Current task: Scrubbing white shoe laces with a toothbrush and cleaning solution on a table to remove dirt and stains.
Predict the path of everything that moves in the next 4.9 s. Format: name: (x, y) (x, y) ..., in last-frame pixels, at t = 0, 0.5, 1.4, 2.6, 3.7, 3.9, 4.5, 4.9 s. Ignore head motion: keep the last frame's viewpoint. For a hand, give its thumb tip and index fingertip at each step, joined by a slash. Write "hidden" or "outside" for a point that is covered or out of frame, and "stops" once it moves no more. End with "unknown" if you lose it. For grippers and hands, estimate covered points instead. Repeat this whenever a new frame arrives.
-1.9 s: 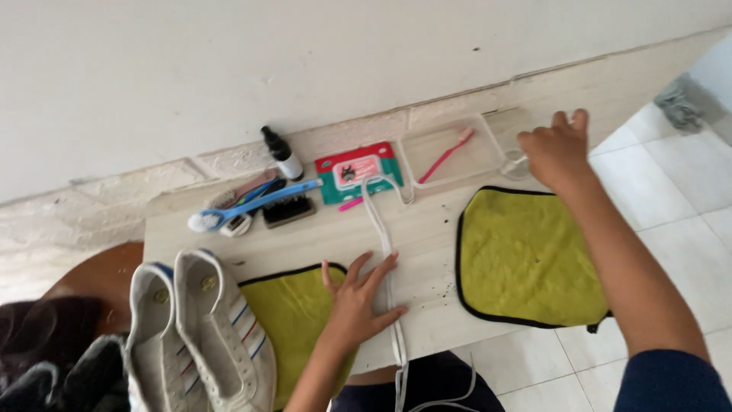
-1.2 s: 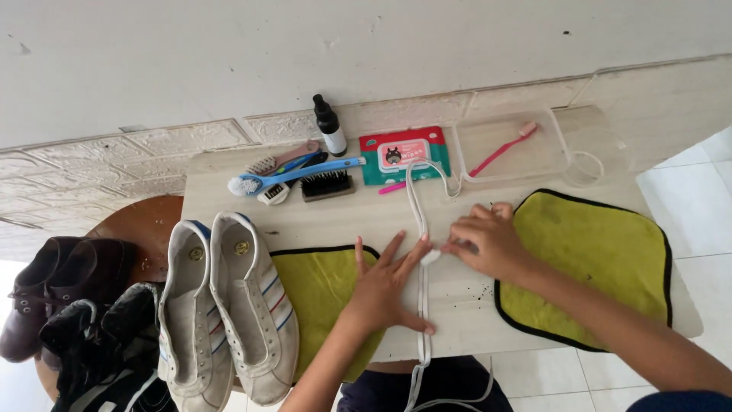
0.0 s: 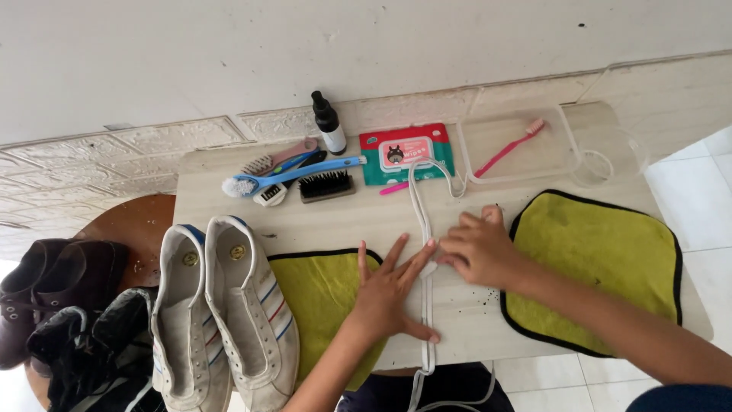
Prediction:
white toothbrush: (437, 264) (440, 284) (438, 268) (441, 258) (438, 287) (484, 223) (602, 165) (620, 138)
white shoelaces: (428, 292) (428, 291) (428, 295) (431, 297) (434, 298) (434, 299) (438, 300) (431, 319)
left hand: (437, 346)/(431, 243) (437, 347)/(431, 246) (439, 349)/(433, 245) (441, 351)/(436, 247) (442, 352)/(437, 249) (443, 354)/(435, 251) (450, 348)/(437, 254) (445, 362)/(442, 285)
right hand: (443, 266)/(447, 268) (449, 278)/(452, 285) (440, 273)/(450, 273) (446, 265)/(453, 264) (441, 288)/(450, 286) (502, 219)/(507, 224) (656, 166)/(630, 173) (658, 160)/(637, 151)

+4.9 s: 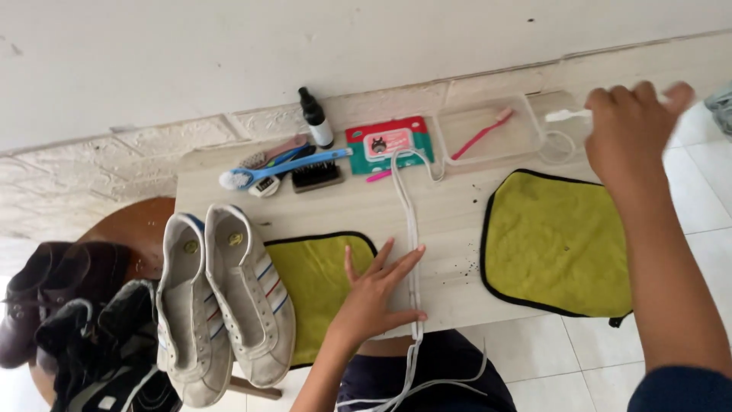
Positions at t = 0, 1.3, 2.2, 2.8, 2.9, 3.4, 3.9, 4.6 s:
white toothbrush: (575, 114) (421, 307) (417, 304) (417, 290) (420, 265) (422, 270) (570, 135) (424, 290)
left hand: (429, 320)/(423, 250) (424, 337)/(414, 244) (424, 336)/(416, 244) (425, 337)/(412, 243) (424, 337)/(412, 243) (424, 338)/(415, 245) (436, 321)/(422, 246) (422, 328)/(417, 247)
right hand: (609, 132)/(591, 125) (428, 292)/(436, 291) (422, 288)/(431, 285) (425, 286)/(431, 285) (429, 265)/(431, 266) (427, 274)/(435, 274) (613, 142)/(594, 135) (425, 281)/(439, 273)

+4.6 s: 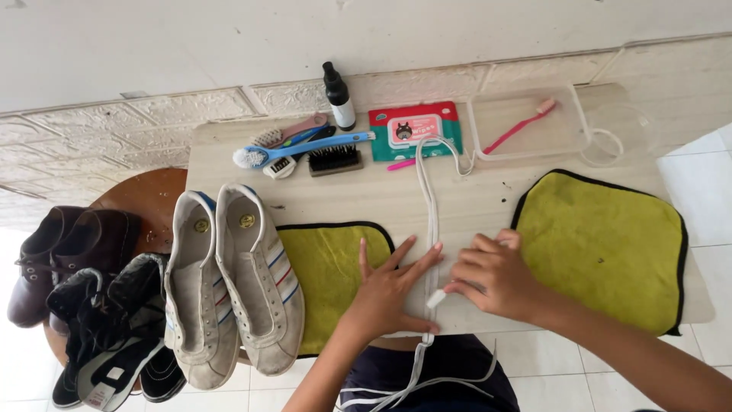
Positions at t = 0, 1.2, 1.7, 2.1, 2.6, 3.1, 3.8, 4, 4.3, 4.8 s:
white toothbrush: (444, 294) (441, 269) (437, 271) (432, 303) (440, 275) (442, 269) (432, 310) (441, 279) (444, 278) (448, 269)
right hand: (445, 285)/(461, 278) (443, 270)/(452, 267) (443, 275)/(446, 269) (439, 287)/(445, 283) (438, 274)/(452, 273) (447, 268)/(457, 268) (440, 294)/(450, 293) (446, 277)/(457, 275) (450, 275)/(463, 276) (453, 274)/(458, 273)

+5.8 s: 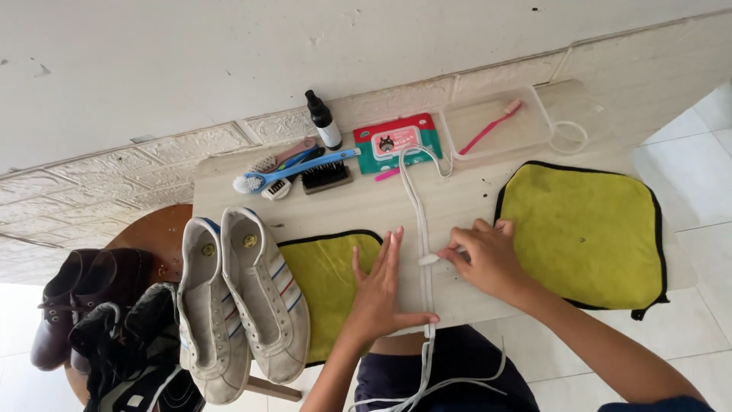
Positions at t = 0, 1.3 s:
white toothbrush: (439, 256) (428, 211)
white shoelaces: (427, 279) (420, 253)
left hand: (440, 322)/(395, 236) (434, 315)/(415, 309)
right hand: (438, 253)/(456, 254) (430, 207)/(449, 211)

